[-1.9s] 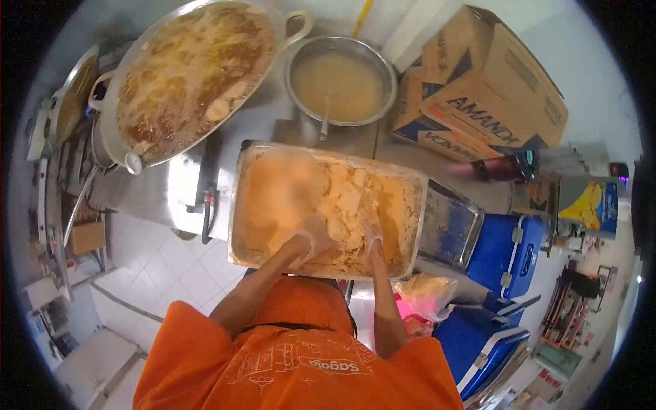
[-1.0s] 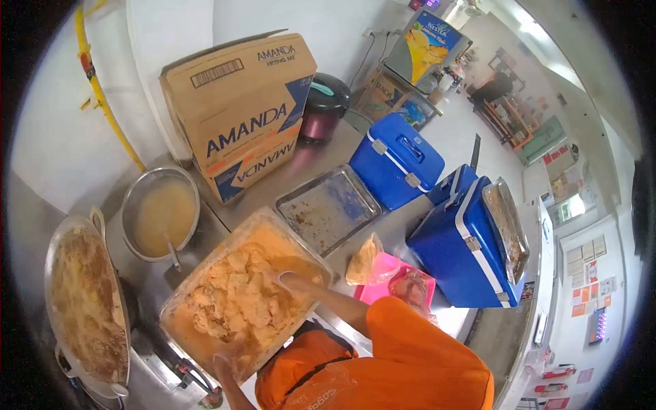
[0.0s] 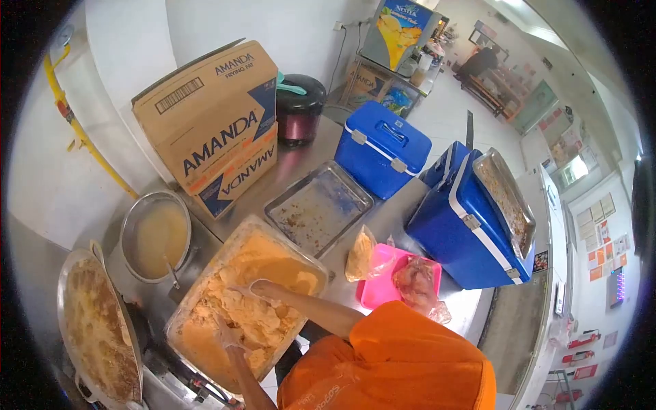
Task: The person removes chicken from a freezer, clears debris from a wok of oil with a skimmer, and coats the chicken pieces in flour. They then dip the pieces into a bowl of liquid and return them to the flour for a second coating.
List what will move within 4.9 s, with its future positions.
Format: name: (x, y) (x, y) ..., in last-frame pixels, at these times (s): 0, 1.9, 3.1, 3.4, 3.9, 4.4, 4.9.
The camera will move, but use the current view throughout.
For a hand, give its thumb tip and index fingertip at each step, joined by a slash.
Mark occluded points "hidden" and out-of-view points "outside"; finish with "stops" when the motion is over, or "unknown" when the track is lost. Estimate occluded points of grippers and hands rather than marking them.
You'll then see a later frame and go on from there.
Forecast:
heap of floured chicken pieces: (238, 313) (238, 317) (249, 305) (237, 309) (234, 310) (224, 314) (237, 308)
left hand: (226, 316)/(219, 315) (229, 325)/(230, 328) (241, 323)/(244, 325) (249, 318)/(231, 312) (270, 336)/(258, 339) (222, 346)/(198, 339) (213, 306)/(217, 309)
right hand: (227, 287)/(237, 285) (235, 289)/(241, 285) (264, 300)/(274, 300) (254, 292)/(259, 292) (258, 310)/(263, 307) (258, 295)/(258, 281) (241, 277)/(250, 272)

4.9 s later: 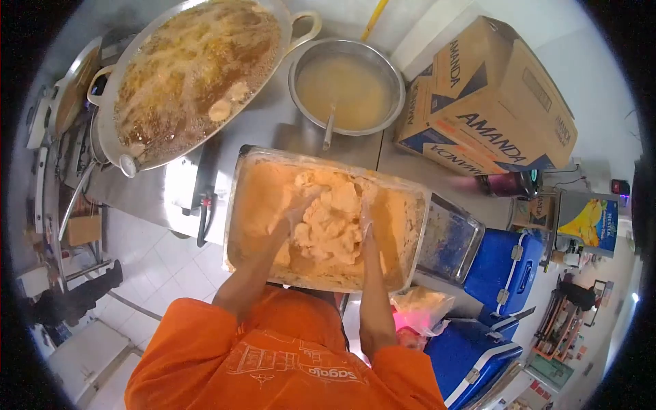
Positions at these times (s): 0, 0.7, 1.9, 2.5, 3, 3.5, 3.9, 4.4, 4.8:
heap of floured chicken pieces: (331, 220) (337, 226) (343, 215) (327, 206) (331, 207) (328, 201) (348, 201) (348, 201) (355, 205)
handful of floured chicken: hidden hidden hidden hidden (363, 185) (375, 181) (371, 106) (358, 78) (358, 78)
handful of floured chicken: hidden hidden hidden hidden (304, 204) (295, 209) (318, 127) (313, 117) (343, 87)
left hand: (319, 193)/(311, 193) (307, 174)/(311, 171) (296, 239)/(279, 231) (287, 216)/(278, 215) (306, 218)/(303, 208) (300, 226)/(294, 218) (322, 135)/(314, 137) (334, 107)/(323, 109) (354, 183)/(340, 168)
right hand: (360, 204)/(362, 204) (382, 199)/(383, 206) (390, 214)/(400, 203) (358, 199)/(369, 196) (352, 195)/(357, 170) (364, 176)/(382, 168) (366, 95)/(365, 91) (390, 135)/(391, 137) (368, 169)/(385, 159)

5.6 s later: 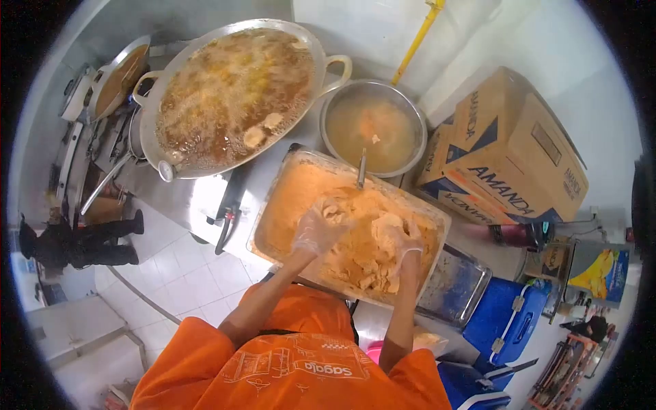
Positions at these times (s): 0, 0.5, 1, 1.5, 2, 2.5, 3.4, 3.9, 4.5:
heap of floured chicken pieces: (361, 251) (361, 251) (349, 243) (350, 237) (357, 244) (356, 242) (340, 248) stops
handful of floured chicken: (387, 231) (398, 135) (385, 139) (385, 139) (385, 139) (385, 139) hidden hidden hidden
handful of floured chicken: (331, 211) (358, 132) hidden hidden hidden hidden hidden hidden hidden
handful of floured chicken: hidden hidden hidden hidden (398, 246) (391, 246) (406, 170) hidden hidden
left hand: (351, 219)/(336, 204) (377, 130)/(363, 125) (323, 211)/(314, 196) (328, 204)/(327, 184) (319, 199)/(321, 186) (307, 199)/(307, 187) (314, 208)/(301, 203) (303, 207)/(305, 206) (303, 206)/(290, 196)
right hand: (398, 222)/(401, 217) (387, 121)/(388, 123) (366, 238)/(388, 228) (375, 227)/(389, 223) (391, 243)/(402, 236) (391, 245)/(401, 237) (400, 157)/(401, 156) (349, 237)/(358, 223) (357, 237)/(366, 224)

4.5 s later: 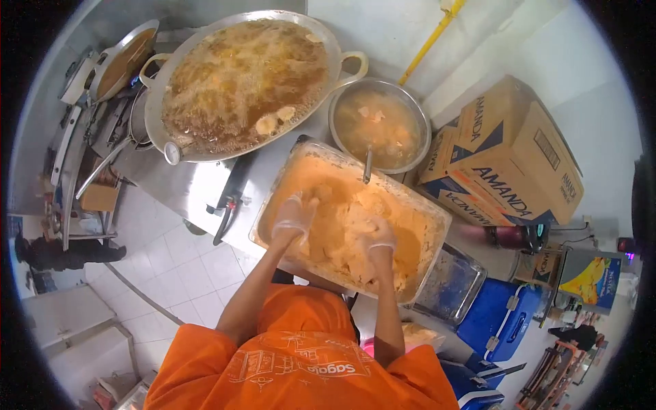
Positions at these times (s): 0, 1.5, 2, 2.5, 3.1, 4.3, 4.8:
heap of floured chicken pieces: (346, 241) (346, 241) (346, 241) (346, 241) (346, 241) (354, 261) (352, 260)
handful of floured chicken: hidden hidden (356, 236) (389, 128) (391, 126) hidden hidden
left hand: (310, 197)/(296, 187) (295, 223)/(288, 215) (322, 224)/(310, 215) (326, 231)/(316, 225) (326, 233)/(311, 225) (319, 231)/(322, 228) (322, 230)/(321, 227)
right hand: (361, 231)/(370, 218) (310, 198)/(306, 184) (352, 239)/(351, 219) (386, 127)/(388, 116) (365, 196)/(374, 195) (374, 231)/(377, 227) (370, 227)/(373, 217)

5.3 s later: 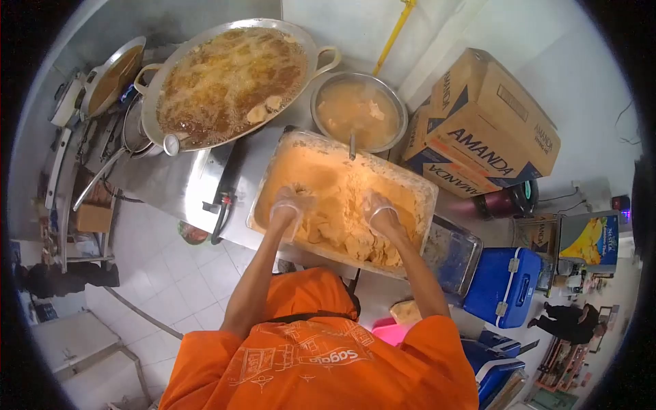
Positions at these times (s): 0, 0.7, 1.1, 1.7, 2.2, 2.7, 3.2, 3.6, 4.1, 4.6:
heap of floured chicken pieces: (346, 228) (350, 226) (350, 226) (350, 226) (355, 230) (357, 230) (340, 233) (324, 230) hidden hidden
handful of floured chicken: hidden (373, 201) (385, 167) (381, 108) (354, 104) (354, 104) (354, 104) (354, 104) hidden hidden
handful of floured chicken: hidden hidden hidden hidden hidden hidden hidden hidden (334, 215) (361, 208)
left hand: (314, 196)/(304, 191) (302, 219)/(295, 213) (300, 212)/(295, 212) (301, 208)/(289, 210) (326, 242)/(316, 221) (311, 207)/(308, 197) (301, 213)/(301, 199) (295, 220)/(296, 210) (300, 207)/(302, 195) (312, 210)/(302, 196)
right hand: (366, 210)/(370, 197) (367, 203)/(370, 190) (380, 160)/(384, 150) (374, 101)/(376, 96) (365, 241)/(374, 223) (382, 224)/(387, 209) (362, 228)/(352, 216) (315, 212)/(315, 206) (326, 213)/(332, 199) (361, 201)/(368, 193)

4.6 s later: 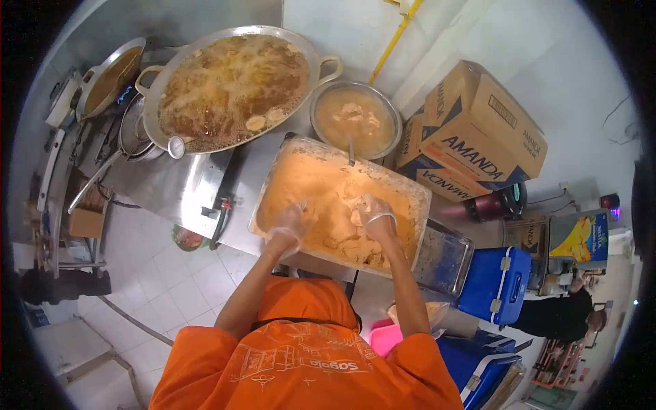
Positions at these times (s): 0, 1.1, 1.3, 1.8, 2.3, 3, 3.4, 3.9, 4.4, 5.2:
handful of floured chicken: (361, 212) (371, 135) (371, 135) (371, 135) hidden hidden hidden hidden hidden hidden
handful of floured chicken: hidden hidden hidden hidden hidden hidden (369, 229) (376, 223) (346, 212) (378, 129)
left hand: (313, 214)/(304, 201) (311, 215)/(295, 216) (315, 222)/(300, 218) (341, 226)/(342, 218) (345, 227)/(344, 221) (338, 233)/(337, 229) (327, 226)/(323, 220) (328, 217)/(319, 212) (329, 209)/(330, 194) (291, 214)/(284, 206)
right hand: (362, 204)/(368, 198) (365, 178)/(367, 175) (334, 227)/(339, 217) (363, 240)/(368, 228) (356, 231)/(361, 230) (379, 218)/(381, 207) (377, 230)/(379, 222) (373, 222)/(382, 211) (355, 210)/(361, 191) (384, 115)/(387, 110)

